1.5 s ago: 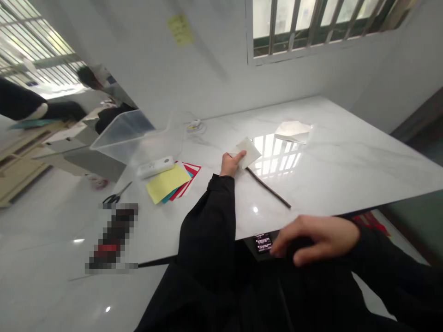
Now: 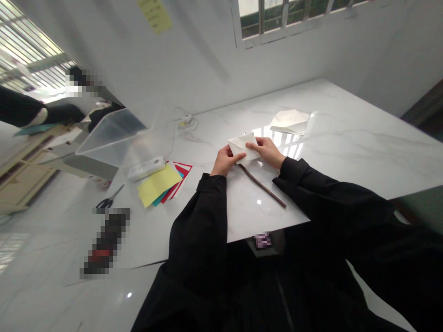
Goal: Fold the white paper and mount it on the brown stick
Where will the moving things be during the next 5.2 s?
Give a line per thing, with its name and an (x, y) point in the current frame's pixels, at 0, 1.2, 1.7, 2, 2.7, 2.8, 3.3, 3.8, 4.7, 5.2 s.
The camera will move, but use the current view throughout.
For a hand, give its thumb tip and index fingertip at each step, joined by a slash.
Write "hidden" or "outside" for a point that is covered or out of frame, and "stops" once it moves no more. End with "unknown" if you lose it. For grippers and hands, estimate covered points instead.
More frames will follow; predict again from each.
left hand: (247, 154)/(243, 145) (237, 150)/(233, 147) (240, 152)/(237, 148) stops
right hand: (245, 144)/(245, 146) (243, 149)/(243, 150) (241, 152)/(241, 153) (241, 152)/(242, 153) (241, 154)/(242, 154) (240, 154)/(241, 154) (240, 155)/(240, 155) (241, 151)/(242, 154) stops

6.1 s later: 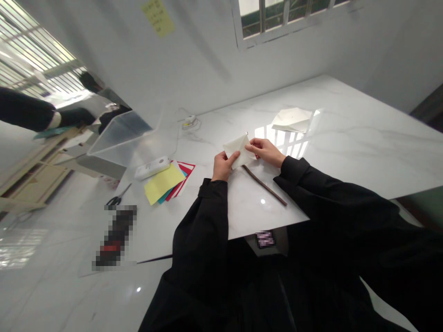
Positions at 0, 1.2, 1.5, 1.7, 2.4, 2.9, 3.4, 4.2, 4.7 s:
folded white paper: (239, 150) (240, 150) (241, 151) (240, 151) (241, 151) (241, 151) (225, 147) (232, 154) (233, 153)
left hand: (240, 152)/(238, 150) (242, 152)/(240, 151) (242, 153)/(240, 151) (242, 152)/(240, 151) (242, 152)/(240, 151) (243, 152)/(240, 151) (225, 146)/(223, 146) (229, 152)/(231, 153) unknown
right hand: (243, 146)/(248, 150) (243, 151)/(244, 153) (243, 151)/(244, 153) (242, 151)/(245, 153) (243, 151)/(245, 153) (244, 152)/(245, 153) (255, 138)/(256, 140) (251, 147)/(252, 146) unknown

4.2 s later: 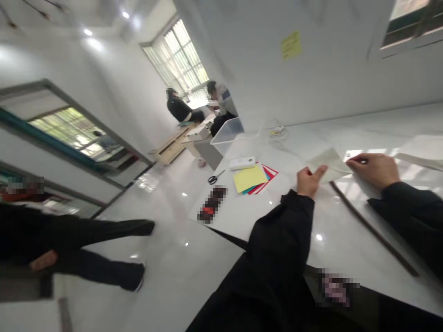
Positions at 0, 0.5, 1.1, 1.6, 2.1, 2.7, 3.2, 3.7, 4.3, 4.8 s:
folded white paper: (328, 166) (328, 166) (328, 165) (331, 164) (333, 165) (336, 164) (336, 161) (339, 161) (339, 164) (337, 170)

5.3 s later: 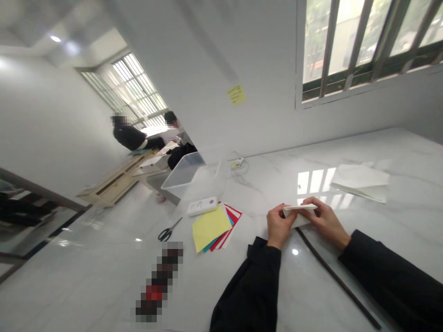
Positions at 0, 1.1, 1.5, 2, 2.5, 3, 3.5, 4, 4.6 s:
folded white paper: (300, 211) (298, 209) (298, 209) (299, 210) (300, 210) (299, 211) (300, 211) (305, 210) (314, 204)
brown stick: (334, 277) (334, 277) (334, 277) (334, 277) (334, 277) (334, 277) (334, 277) (334, 277) (290, 210)
left hand: (300, 209)/(297, 213) (300, 206)/(297, 208) (301, 207)/(298, 206) (302, 208)/(299, 207) (303, 209)/(299, 207) (303, 209)/(299, 207) (303, 209)/(299, 206) (292, 202)/(295, 205) (294, 209)/(294, 201)
right hand: (298, 210)/(303, 209) (299, 206)/(304, 207) (300, 206)/(305, 206) (302, 208)/(306, 207) (301, 208)/(305, 207) (301, 208)/(306, 208) (302, 209)/(306, 209) (304, 209)/(303, 207) (313, 207)/(313, 205)

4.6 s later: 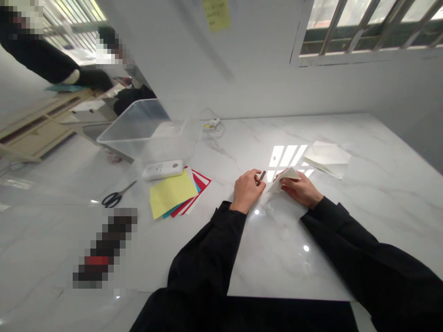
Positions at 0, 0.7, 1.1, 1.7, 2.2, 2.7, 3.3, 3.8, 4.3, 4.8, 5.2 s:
folded white paper: (282, 179) (287, 186) (290, 183) (288, 183) (287, 178) (288, 167) (280, 158) (270, 149) (272, 152) (282, 158) (281, 158)
brown stick: (258, 183) (251, 211) (249, 220) (249, 224) (248, 225) (245, 214) (245, 202) (247, 200) (249, 204) (248, 205) (246, 206)
small metal pin: hidden hidden hidden hidden hidden hidden (280, 158) (270, 151) (272, 152) (281, 159) (281, 158)
left hand: (261, 182)/(263, 174) (275, 181)/(276, 171) (278, 182)/(280, 177) (280, 184)/(281, 178) (278, 181)/(280, 179) (274, 183)/(276, 179) (268, 181)/(265, 177) (264, 178)/(259, 173) (266, 179)/(261, 174) (270, 183)/(267, 179) (269, 183)/(266, 179)
right hand: (280, 181)/(280, 180) (286, 185)/(290, 185) (288, 181)/(292, 181) (287, 181)/(290, 180) (283, 179)/(282, 176) (286, 168)/(282, 169) (295, 160)/(292, 160) (281, 168)/(273, 175) (285, 166)/(269, 174) (293, 164)/(300, 149) (299, 169)/(293, 166)

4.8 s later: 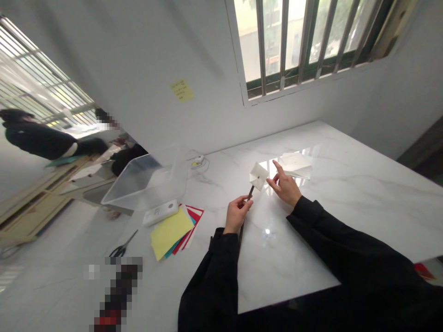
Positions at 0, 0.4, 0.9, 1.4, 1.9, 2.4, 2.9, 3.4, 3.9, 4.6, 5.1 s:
folded white paper: (258, 176) (258, 177) (258, 176) (258, 176) (260, 176) (262, 179) (252, 174) (243, 170) (224, 172) (226, 191) (243, 197)
brown stick: (242, 224) (241, 226) (241, 226) (241, 228) (239, 228) (239, 227) (240, 225) (238, 219) (247, 216) (259, 234) (263, 249)
small metal pin: (258, 177) (258, 177) (258, 176) (258, 176) (260, 176) (262, 179) (252, 173) (244, 169) (224, 171) (226, 191) (242, 197)
left hand: (253, 200)/(252, 197) (253, 200)/(252, 197) (253, 200)/(252, 196) (253, 200)/(252, 196) (253, 201)/(253, 198) (254, 202)/(254, 198) (250, 198)/(249, 194) (244, 195)/(243, 191) (230, 192)/(233, 190) (226, 195)/(224, 193) (240, 197)/(240, 195)
right hand: (269, 179)/(272, 164) (277, 180)/(273, 179) (277, 180)/(273, 174) (278, 179)/(273, 171) (278, 180)/(273, 170) (280, 179)/(276, 177) (273, 184)/(268, 177) (265, 190)/(264, 195) (241, 217)/(245, 225) (254, 238)/(258, 242) (248, 201)/(245, 202)

